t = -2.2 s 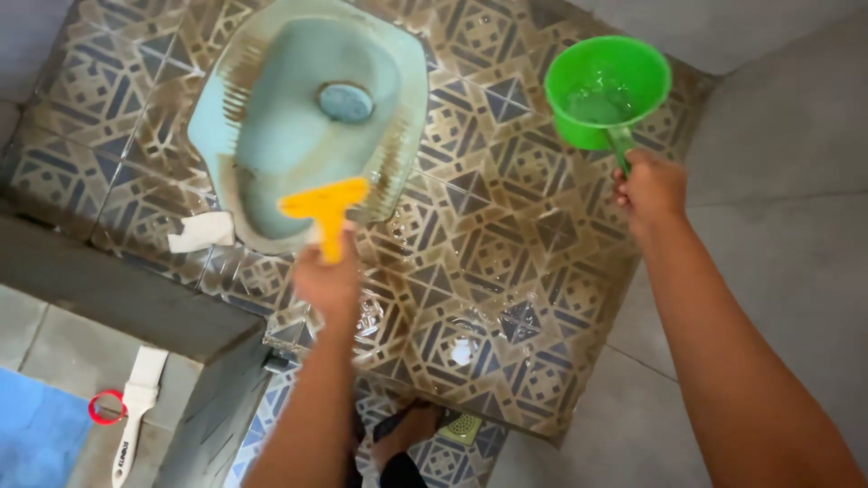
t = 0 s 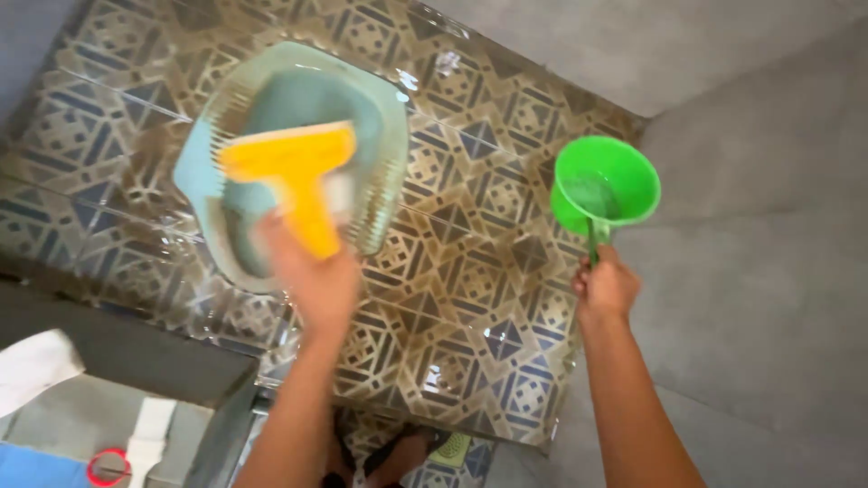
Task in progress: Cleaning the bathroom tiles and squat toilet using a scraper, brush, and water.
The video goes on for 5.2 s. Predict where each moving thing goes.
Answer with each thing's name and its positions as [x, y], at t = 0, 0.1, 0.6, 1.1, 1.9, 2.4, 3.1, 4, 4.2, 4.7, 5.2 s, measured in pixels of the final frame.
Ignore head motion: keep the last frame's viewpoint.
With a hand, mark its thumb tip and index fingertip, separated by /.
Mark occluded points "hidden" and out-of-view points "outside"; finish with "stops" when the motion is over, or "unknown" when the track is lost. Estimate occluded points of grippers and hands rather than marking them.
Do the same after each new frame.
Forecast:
yellow scraper: [296, 174] [405, 154] [298, 189] [36, 322] outside outside [326, 239] [437, 258] [445, 261] [438, 258] [86, 315]
green water dipper: [605, 188] [606, 179] [616, 166] [512, 176] [427, 160] [425, 169] [638, 200] [612, 213] [611, 207] [616, 207] [168, 166]
stained white scrubbing pad: [336, 197] [424, 184] [327, 210] [99, 327] [49, 377] [37, 372] [362, 265] [460, 282] [471, 284] [469, 281] [156, 273]
left hand: [330, 226]/[292, 210] [426, 199]/[405, 188] [335, 217]/[321, 219] [102, 327]/[92, 342] [44, 390]/[53, 399] [46, 391]/[52, 405] [348, 265]/[337, 278] [458, 296]/[442, 295] [464, 302]/[449, 294] [463, 298]/[447, 288] [197, 303]/[170, 316]
right hand: [602, 246]/[596, 255] [606, 237]/[599, 248] [618, 232]/[611, 241] [529, 237]/[526, 247] [463, 226]/[462, 234] [461, 234]/[462, 242] [650, 255]/[643, 267] [632, 255]/[636, 257] [633, 259]/[638, 259] [629, 273]/[639, 259] [278, 261]/[282, 256]

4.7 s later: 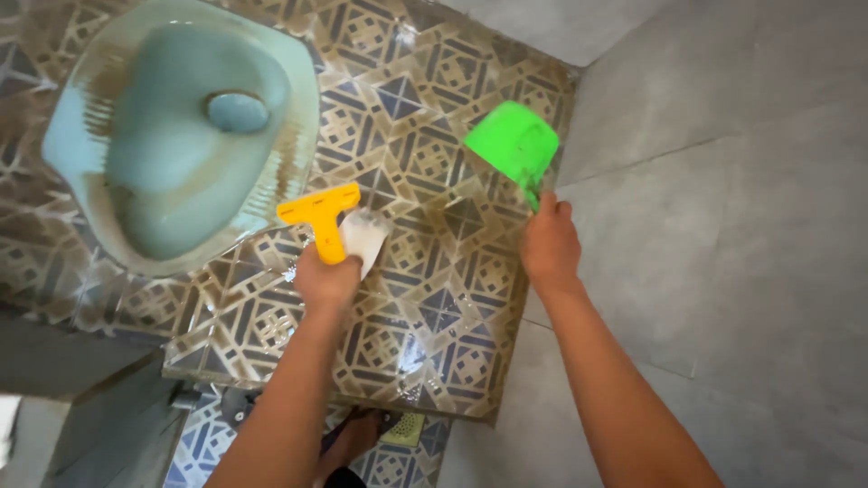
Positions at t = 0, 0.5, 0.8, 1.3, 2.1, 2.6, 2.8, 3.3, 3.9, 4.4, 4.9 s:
yellow scraper: [323, 214] outside outside outside [221, 249] [342, 246] [360, 238] [397, 210] [414, 213] [404, 201] [432, 191]
green water dipper: [514, 145] outside outside outside hidden hidden hidden hidden hidden hidden hidden
stained white scrubbing pad: [362, 237] outside outside outside [282, 256] [379, 264] [386, 262] [332, 221] [342, 236] [346, 214] [378, 197]
left hand: [354, 256]/[338, 247] outside outside outside [267, 284]/[253, 287] [336, 289]/[348, 281] [348, 282]/[357, 271] [336, 249]/[324, 228] [343, 248]/[327, 232] [344, 239]/[337, 215] [385, 219]/[376, 197]
right hand: [533, 217]/[543, 201] [53, 208]/[76, 206] outside outside [297, 262]/[300, 260] [342, 278]/[355, 275] [356, 271]/[367, 267] [382, 235]/[389, 236] [388, 251]/[408, 245] [383, 233]/[413, 231] [410, 216]/[437, 214]

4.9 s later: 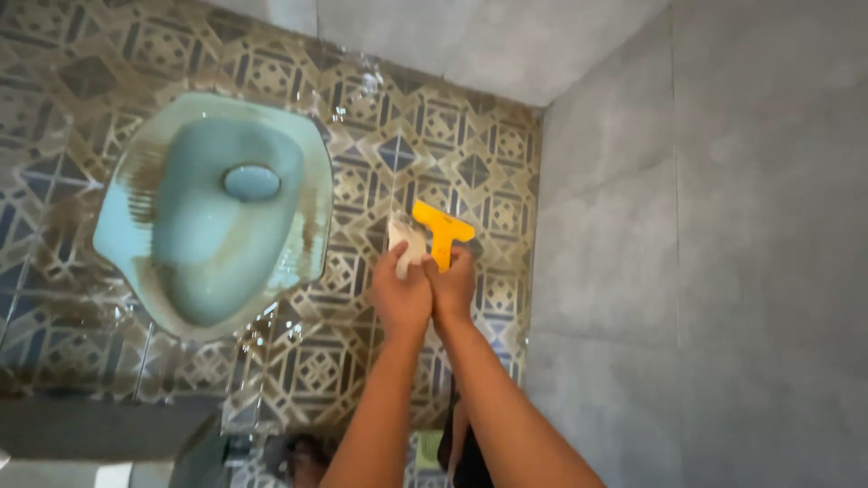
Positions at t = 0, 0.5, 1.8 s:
yellow scraper: [442, 229] [457, 192] [473, 158]
stained white scrubbing pad: [406, 243] [424, 197] [434, 175]
left hand: [415, 259]/[403, 243] [433, 213]/[420, 199] [440, 191]/[429, 173]
right hand: [428, 253]/[449, 248] [447, 210]/[461, 205] [469, 169]/[471, 174]

